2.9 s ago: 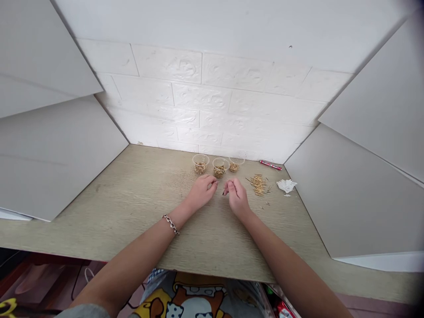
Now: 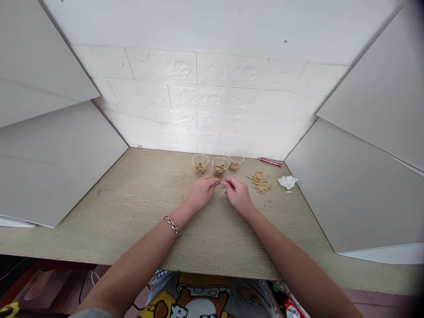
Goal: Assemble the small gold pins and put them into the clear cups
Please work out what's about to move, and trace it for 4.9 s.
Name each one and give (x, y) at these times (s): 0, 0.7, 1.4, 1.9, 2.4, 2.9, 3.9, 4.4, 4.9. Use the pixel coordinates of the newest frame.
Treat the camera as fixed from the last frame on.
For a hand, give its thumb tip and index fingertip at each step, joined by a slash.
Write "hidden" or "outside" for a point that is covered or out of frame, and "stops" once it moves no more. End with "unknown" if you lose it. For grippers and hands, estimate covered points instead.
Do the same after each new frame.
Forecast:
left hand: (217, 183)/(222, 183) (217, 185)/(221, 187) (218, 186)/(219, 190) (217, 186)/(220, 189) (216, 188)/(221, 190) stops

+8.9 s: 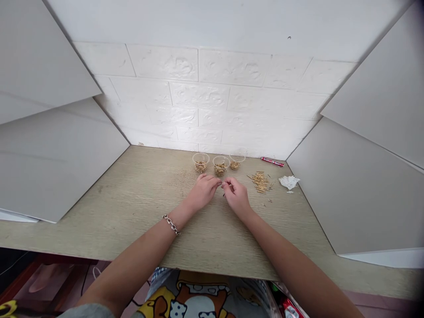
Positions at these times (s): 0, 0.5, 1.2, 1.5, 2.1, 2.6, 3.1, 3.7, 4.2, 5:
left hand: (219, 184)/(222, 186) (220, 182)/(223, 184) (219, 180)/(218, 172) (219, 179)/(217, 189) (218, 180)/(219, 185) stops

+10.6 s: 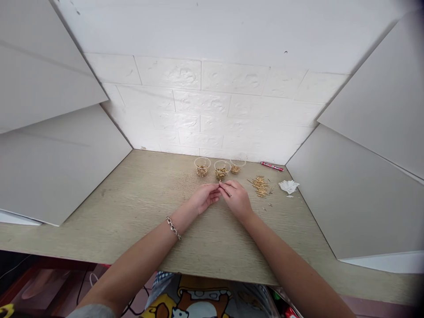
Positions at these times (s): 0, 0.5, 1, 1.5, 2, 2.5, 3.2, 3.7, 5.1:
small gold pin: (219, 184) (221, 187) (226, 184) (223, 186) (221, 185) (222, 184) (229, 181) hidden (226, 186)
left hand: (219, 186)/(221, 187) (221, 191)/(224, 189) (215, 196)/(225, 194) (213, 192)/(221, 189) (212, 190)/(219, 186) (222, 185)/(224, 189) (219, 186)/(223, 188) (220, 186)/(222, 189) (224, 190)/(225, 194)
right hand: (221, 189)/(217, 184) (223, 189)/(219, 189) (229, 185)/(225, 187) (227, 186)/(224, 190) (226, 187)/(222, 191) (226, 184)/(223, 186) (230, 182)/(230, 190) (228, 185)/(228, 191) (228, 185)/(231, 193)

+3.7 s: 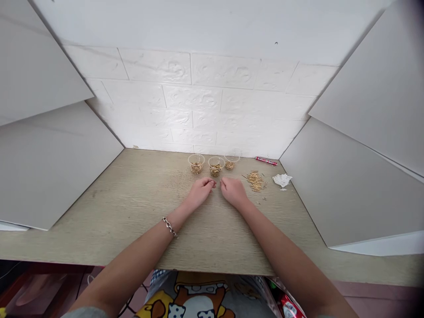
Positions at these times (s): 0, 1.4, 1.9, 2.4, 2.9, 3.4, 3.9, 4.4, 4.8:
small gold pin: hidden (220, 183) (220, 181) (220, 180) (220, 179) (217, 179) (215, 180) (231, 155) hidden
left hand: (214, 183)/(217, 185) (218, 186)/(220, 190) (213, 178)/(215, 176) (215, 182)/(218, 179) (215, 183)/(218, 182) (215, 182)/(218, 181) (213, 180)/(215, 182) (214, 186)/(215, 188) (215, 188)/(217, 190)
right hand: (222, 182)/(223, 188) (222, 182)/(225, 189) (226, 178)/(227, 186) (225, 180)/(226, 187) (223, 178)/(224, 186) (220, 182)/(218, 186) (217, 186)/(216, 185) (234, 157)/(234, 157) (230, 165)/(232, 162)

